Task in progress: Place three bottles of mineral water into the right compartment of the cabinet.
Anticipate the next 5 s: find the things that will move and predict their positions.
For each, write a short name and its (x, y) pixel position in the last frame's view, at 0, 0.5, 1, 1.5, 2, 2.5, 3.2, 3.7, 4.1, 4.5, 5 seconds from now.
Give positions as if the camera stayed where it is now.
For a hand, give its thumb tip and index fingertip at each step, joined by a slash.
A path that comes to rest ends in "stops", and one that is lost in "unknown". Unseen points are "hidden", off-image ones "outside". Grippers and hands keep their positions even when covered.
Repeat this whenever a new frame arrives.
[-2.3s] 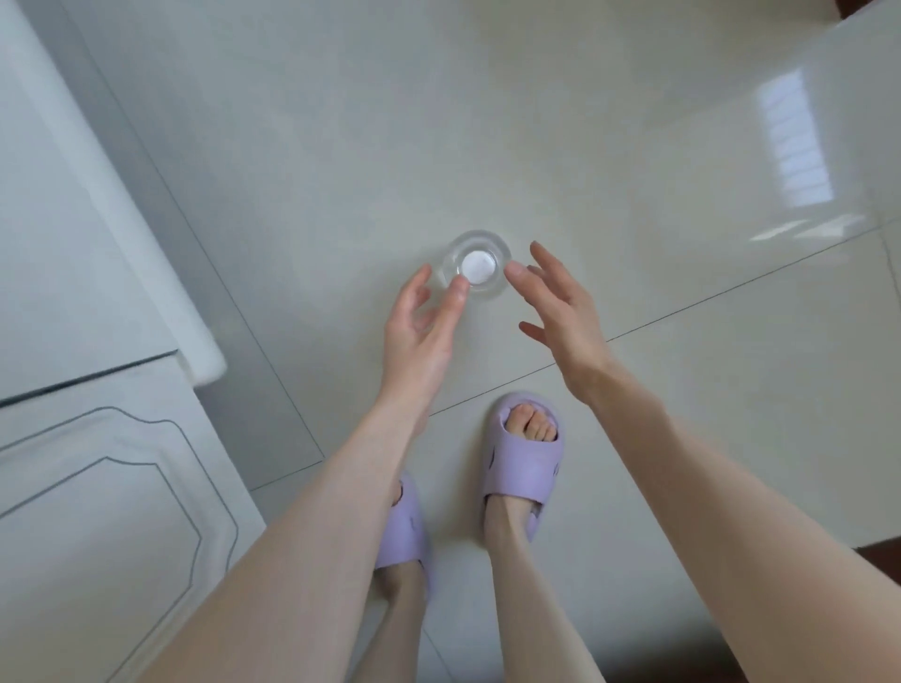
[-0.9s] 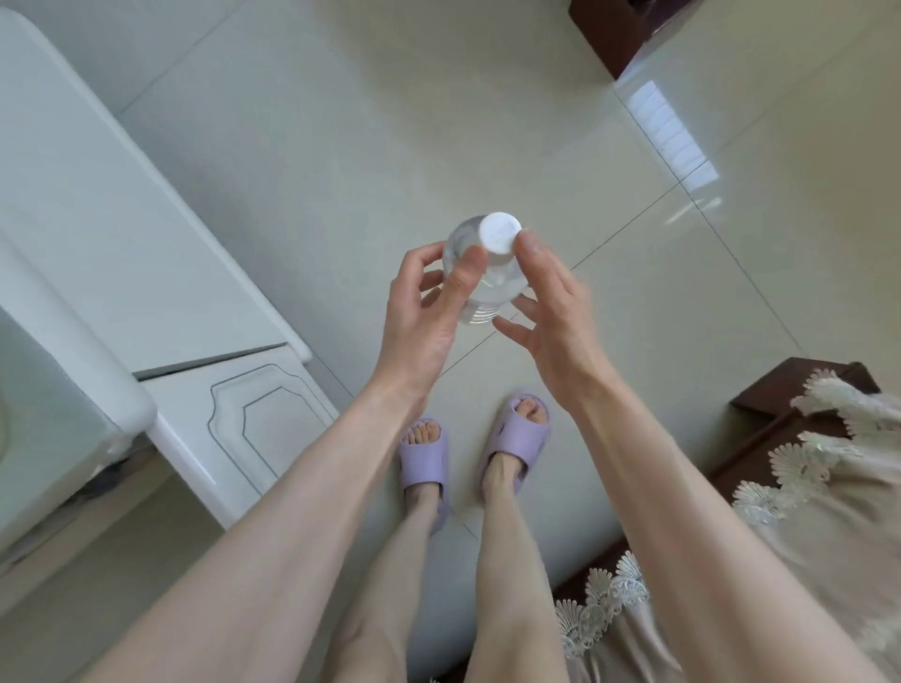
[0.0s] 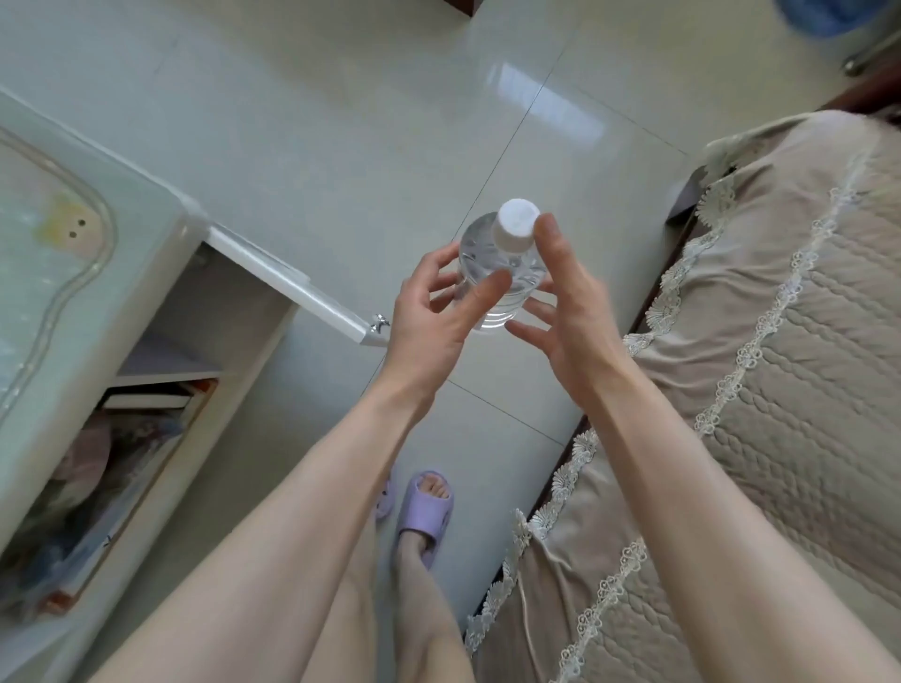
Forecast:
clear water bottle with white cap: (503, 260) (396, 497) (228, 474) (226, 352) (216, 312) (204, 294) (197, 273) (194, 274) hidden hidden hidden
left hand: (504, 273)/(477, 245) (398, 511)/(398, 458) (238, 477)/(240, 442) (231, 352)/(225, 334) (212, 309)/(206, 294) (197, 288)/(192, 273) (193, 282)/(195, 271) (194, 289)/(192, 280) (181, 389)/(187, 381) (39, 573)/(57, 535) outside
right hand: (530, 220)/(498, 232) (413, 475)/(401, 461) (235, 446)/(227, 446) (226, 337)/(226, 329) (211, 298)/(213, 291) (189, 279)/(199, 280) (208, 275)/(207, 276) (210, 286)/(222, 277) (203, 366)/(207, 370) (56, 510)/(66, 491) outside

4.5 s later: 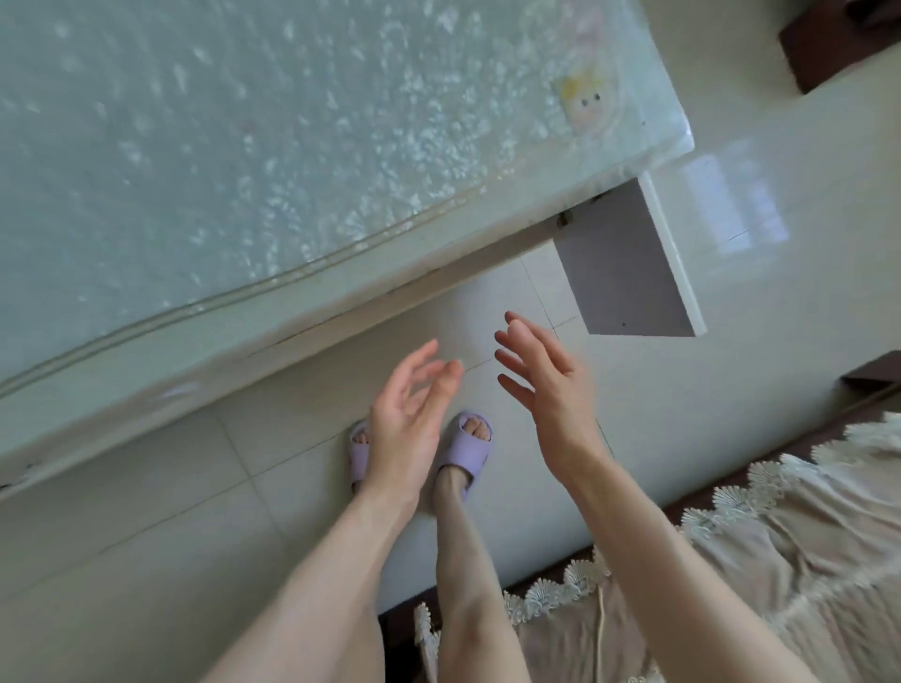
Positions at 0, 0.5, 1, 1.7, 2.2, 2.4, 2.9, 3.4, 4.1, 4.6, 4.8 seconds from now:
left hand: (459, 366)/(444, 339) (27, 532)/(48, 473) outside outside outside outside outside outside outside outside outside
right hand: (506, 326)/(498, 312) outside/(12, 436) outside outside outside outside outside outside outside outside outside

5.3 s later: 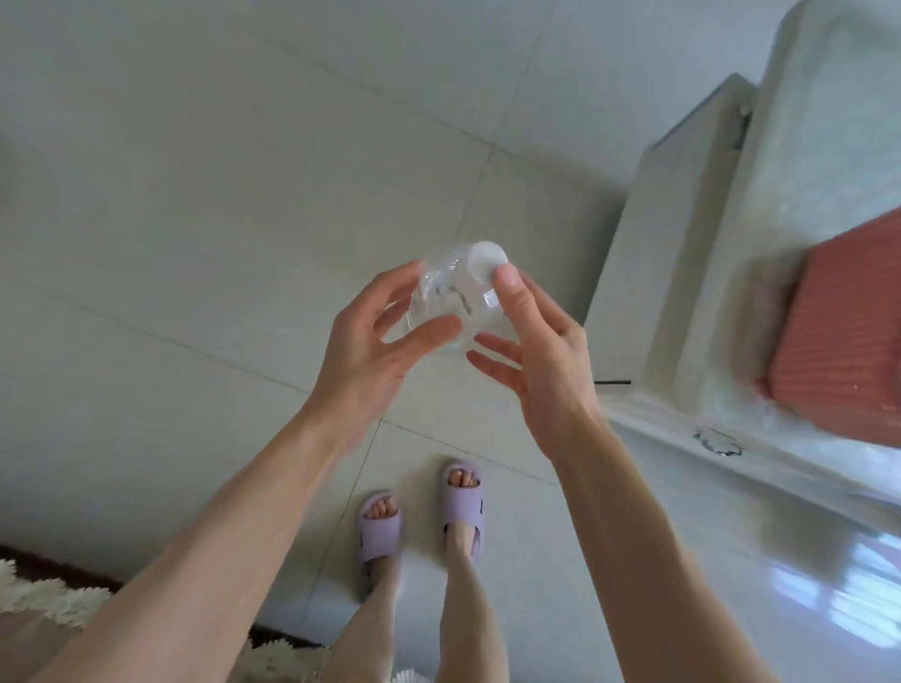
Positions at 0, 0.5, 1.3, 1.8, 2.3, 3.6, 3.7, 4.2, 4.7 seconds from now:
clear water bottle with white cap and blue label: (458, 296) (730, 509) outside outside outside outside outside outside outside
left hand: (463, 319)/(442, 266) (763, 559)/(731, 476) outside outside outside outside outside outside outside
right hand: (496, 271)/(488, 259) (870, 572)/(791, 494) outside outside outside outside outside outside outside

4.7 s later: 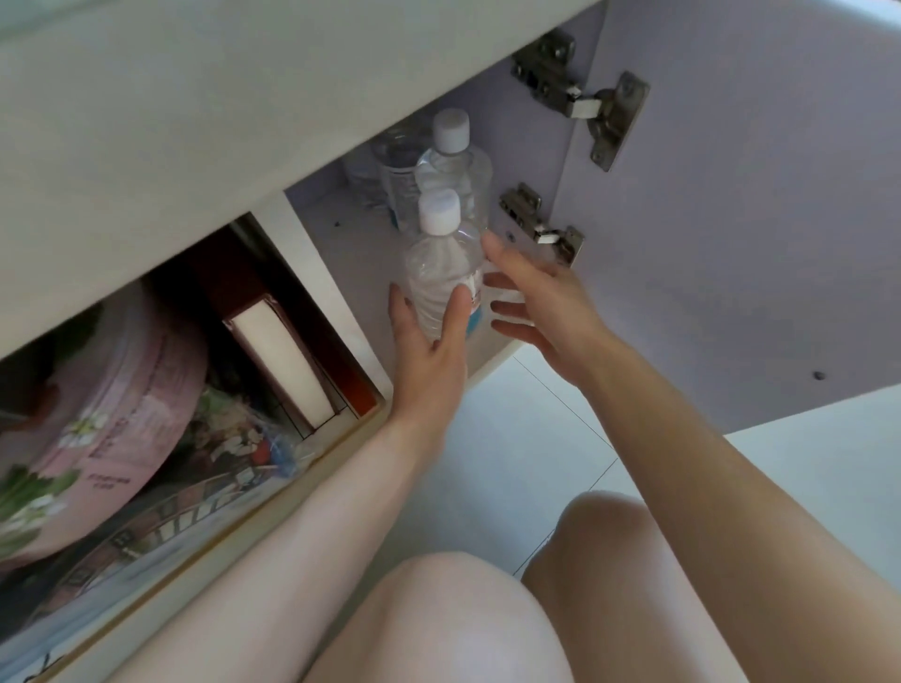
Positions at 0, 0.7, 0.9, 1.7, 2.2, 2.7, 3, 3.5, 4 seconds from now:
clear water bottle with white cap and blue label: (445, 268) (408, 255) (394, 249) (414, 255) stops
white cabinet door: (746, 218) (746, 218) (746, 218) (746, 218) (746, 218) (668, 202) (655, 214) (620, 252) (561, 258)
left hand: (460, 284)/(405, 265) (407, 276)/(387, 281) (394, 270)/(371, 275) (506, 248)/(480, 248) outside outside outside outside (644, 360)/(639, 300)
right hand: (480, 239)/(482, 255) (441, 244)/(437, 269) (425, 244)/(424, 266) (594, 274)/(573, 288) outside/(815, 391) outside/(892, 414) (881, 413)/(811, 417) (742, 423)/(698, 424) (565, 446)/(546, 456)

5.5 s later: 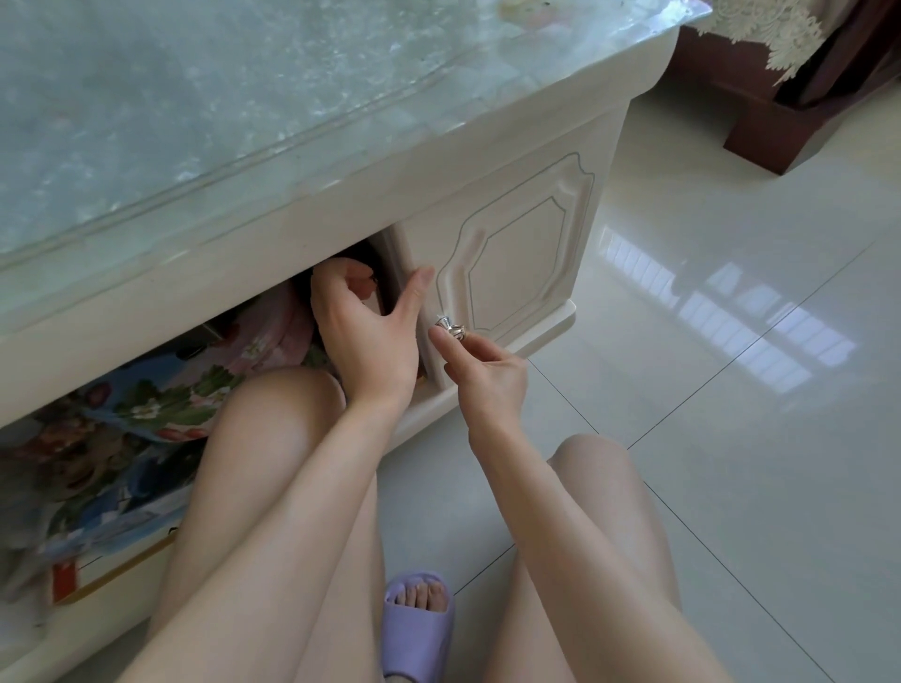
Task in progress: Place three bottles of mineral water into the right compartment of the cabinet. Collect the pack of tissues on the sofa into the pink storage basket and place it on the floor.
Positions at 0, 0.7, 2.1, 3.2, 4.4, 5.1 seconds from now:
white cabinet door: (507, 253) (503, 252) (521, 137) hidden hidden hidden
left hand: (427, 264)/(369, 275) (419, 253)/(361, 265) (548, 207)/(521, 187) unknown
right hand: (428, 327)/(434, 332) (421, 318)/(427, 326) (606, 203)/(596, 189) unknown

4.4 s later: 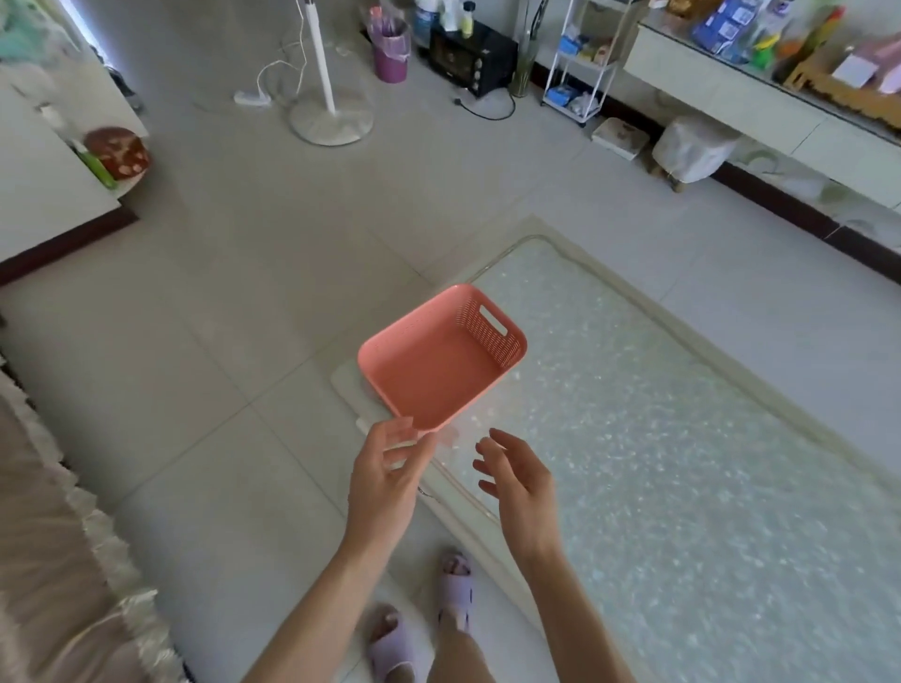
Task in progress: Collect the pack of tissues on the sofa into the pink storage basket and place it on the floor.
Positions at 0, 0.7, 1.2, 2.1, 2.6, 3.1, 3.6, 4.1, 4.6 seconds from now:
pink storage basket: (442, 358) (442, 347) (348, 297) outside outside outside outside outside outside
left hand: (437, 431)/(418, 420) (409, 395)/(394, 392) (328, 361)/(313, 353) outside outside outside outside outside outside
right hand: (483, 441)/(482, 428) (442, 399)/(455, 393) (368, 349)/(373, 345) (7, 247)/outside outside outside outside outside outside

